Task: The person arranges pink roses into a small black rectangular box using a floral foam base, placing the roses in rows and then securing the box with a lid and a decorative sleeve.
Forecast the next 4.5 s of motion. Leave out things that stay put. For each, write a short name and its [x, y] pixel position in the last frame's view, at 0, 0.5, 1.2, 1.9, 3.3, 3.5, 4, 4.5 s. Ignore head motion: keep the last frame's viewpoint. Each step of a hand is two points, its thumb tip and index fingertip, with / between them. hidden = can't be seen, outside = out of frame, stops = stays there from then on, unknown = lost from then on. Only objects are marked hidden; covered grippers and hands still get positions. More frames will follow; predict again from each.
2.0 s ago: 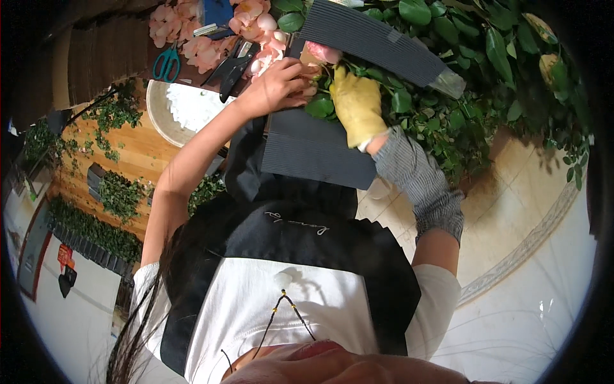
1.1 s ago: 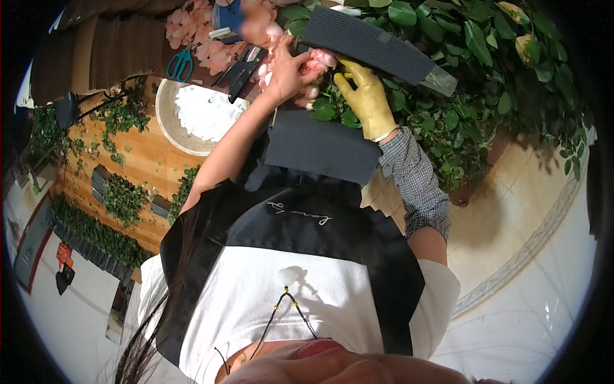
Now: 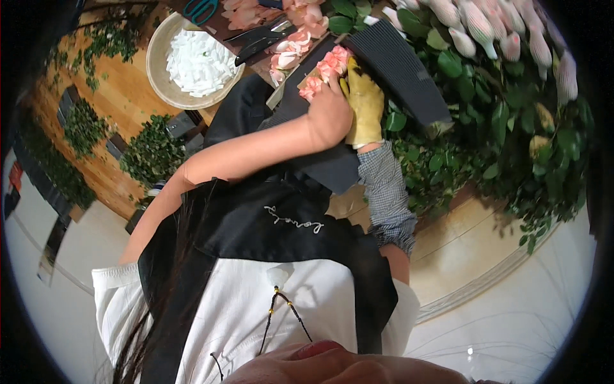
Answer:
black corrugated wrapping sheet: [395, 72] [395, 72] [395, 72] [395, 72] [413, 62] [410, 54] [403, 59] [388, 58]
left hand: [339, 110]/[333, 99] [338, 112]/[337, 94] [337, 113]/[335, 98] [332, 104]/[333, 92] [323, 54]/[319, 56] [316, 64]/[313, 53] [344, 84]/[356, 68] [394, 88]/[395, 62]
right hand: [345, 77]/[351, 65] [348, 93]/[350, 83] [341, 98]/[345, 90] [349, 81]/[352, 60] [395, 117]/[392, 118] [388, 106]/[387, 114] [332, 93]/[347, 60] [329, 91]/[344, 57]

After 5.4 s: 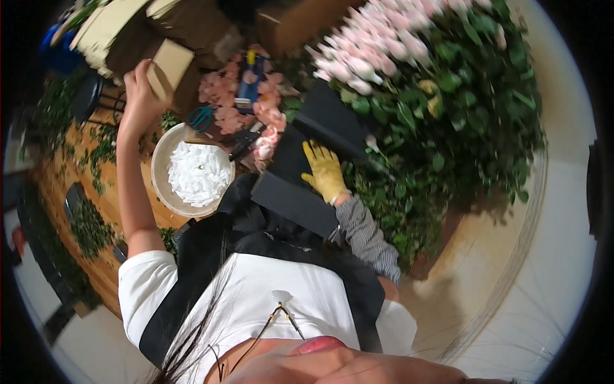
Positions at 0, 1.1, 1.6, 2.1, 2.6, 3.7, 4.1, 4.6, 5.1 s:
small brown cardboard piece: [170, 67] [304, 153] [296, 150] [306, 144] stops
pink rose: hidden hidden [412, 150] [285, 171] [288, 172] [292, 175] [292, 175] [302, 166] [308, 185]
pink rose: hidden [374, 144] [373, 143] [373, 142] [373, 141] [295, 160] [295, 163] hidden hidden
pink rose: hidden hidden hidden hidden hidden hidden hidden [314, 142] [302, 154]
left hand: [174, 97]/[158, 61] [280, 161]/[283, 151] [288, 161]/[283, 156] [278, 172]/[287, 167] [282, 174]/[288, 166] [298, 166]/[297, 153] [292, 167]/[290, 157] [292, 167]/[291, 158] [288, 164]/[300, 156]
right hand: [306, 175]/[309, 143] [315, 164]/[309, 151] [425, 215]/[432, 205] [355, 187]/[356, 177] [411, 162]/[413, 158] [335, 188]/[340, 171] [371, 190]/[378, 180] [367, 188]/[366, 184] [342, 191]/[340, 187]

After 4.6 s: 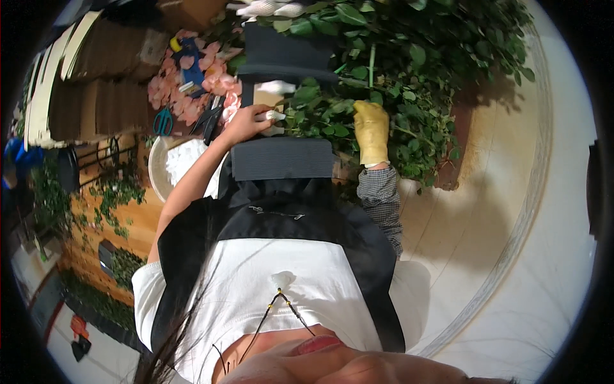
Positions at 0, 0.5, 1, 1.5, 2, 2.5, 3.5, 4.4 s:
pink rose: [273, 116] [270, 131] stops
pink rose: [277, 87] [272, 104] hidden hidden hidden hidden hidden hidden
left hand: [269, 122]/[266, 114] [263, 120]/[271, 107] [260, 121]/[266, 100] [259, 117]/[258, 95] [257, 118]/[256, 95] [258, 119]/[256, 96] [256, 115]/[262, 97] [250, 117]/[257, 95]
right hand: [354, 109]/[352, 105] [333, 122]/[330, 119] [391, 42]/[400, 30] [389, 41]/[395, 24] [420, 8]/outside outside [345, 114]/[343, 111] [430, 94]/[430, 85]

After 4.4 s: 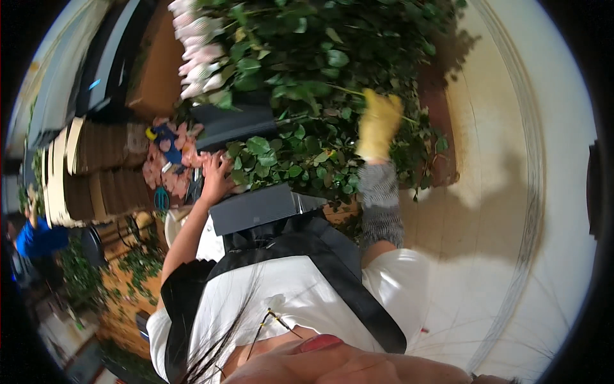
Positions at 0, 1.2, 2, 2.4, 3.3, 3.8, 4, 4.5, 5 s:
pink rose: [213, 84] hidden [245, 159] [247, 153] [225, 152] stops
white mesh bud sleeves: hidden hidden hidden hidden [245, 188] [220, 185] [225, 182] [227, 175] [232, 157]
left hand: [231, 180]/[230, 159] [242, 180]/[235, 164] [243, 178]/[237, 165] [247, 178]/[241, 160] [245, 192]/[237, 194] [224, 182]/[219, 183] [223, 183]/[223, 182] [228, 171]/[229, 170] [234, 152]/[234, 154]
right hand: [375, 101]/[373, 92] [339, 123]/[342, 98] [432, 193]/[447, 192] [316, 154]/[307, 141] [259, 186]/[267, 181] [255, 181]/[259, 174] [260, 175]/[265, 170] [260, 165]/[267, 160] [242, 159]/[236, 147]

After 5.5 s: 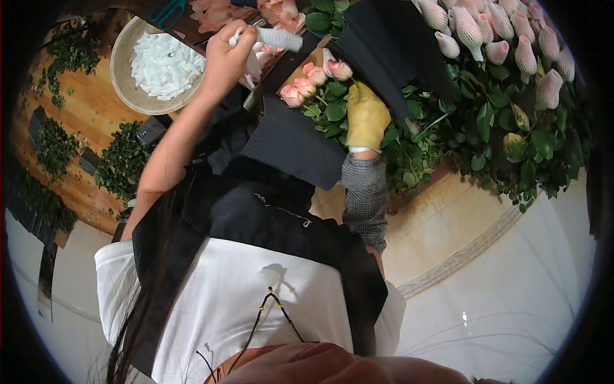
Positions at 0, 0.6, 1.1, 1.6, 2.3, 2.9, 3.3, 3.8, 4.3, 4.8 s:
pink rose: [292, 96] [292, 96] [292, 96] [292, 96] [295, 98] [340, 110] [337, 109] [339, 114] hidden hidden
pink rose: [304, 87] [304, 87] [304, 87] [304, 87] [304, 87] [304, 87] [304, 87] [304, 87] [304, 87] [320, 111]
white mesh bud sleeves: [269, 37] [305, 56] hidden hidden hidden hidden hidden hidden hidden hidden
left hand: [265, 42]/[265, 43] [290, 50]/[288, 47] [246, 89]/[243, 80] [309, 131]/[301, 127] [284, 98]/[287, 89] [315, 108]/[319, 94] [323, 118]/[341, 93] [329, 119]/[332, 108] [177, 128]/[172, 119] [287, 87]/[291, 79]
right hand: [354, 83]/[359, 75] [348, 91]/[356, 86] [325, 108]/[331, 96] [309, 107]/[318, 96] [313, 106]/[323, 96] [333, 116]/[337, 105] [332, 116]/[338, 106] [332, 119]/[335, 105] [308, 108]/[318, 99] [319, 116]/[322, 106]

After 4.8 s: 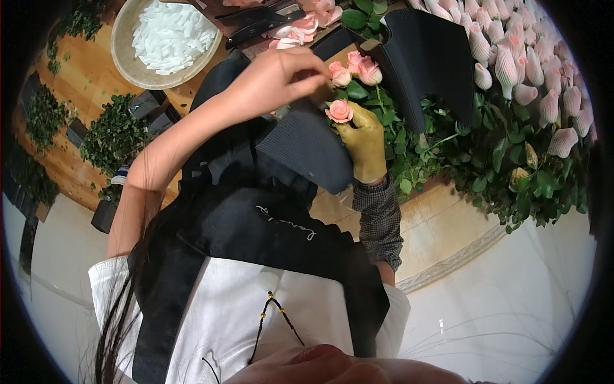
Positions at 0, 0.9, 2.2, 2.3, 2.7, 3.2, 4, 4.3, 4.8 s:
pink rose: [339, 111] [341, 101] [335, 76] [335, 75] hidden hidden hidden hidden hidden
pink rose: [369, 72] [369, 72] [365, 74] [363, 74] [356, 70] hidden hidden hidden hidden
pink rose: hidden hidden hidden hidden hidden hidden hidden [531, 36] outside
left hand: [315, 82]/[319, 74] [327, 104]/[329, 93] [342, 86]/[348, 56] [338, 87]/[344, 60] [334, 86]/[340, 63] [337, 90]/[351, 79] [301, 61]/[326, 45] [304, 60]/[330, 46] [303, 55]/[334, 41]
right hand: [335, 116]/[340, 106] [332, 117]/[338, 110] [346, 103]/[355, 90] [347, 108]/[356, 94] [356, 88]/[361, 77] [353, 86]/[360, 75] [373, 122]/[382, 124] [374, 129]/[386, 120] [479, 150]/[482, 150]

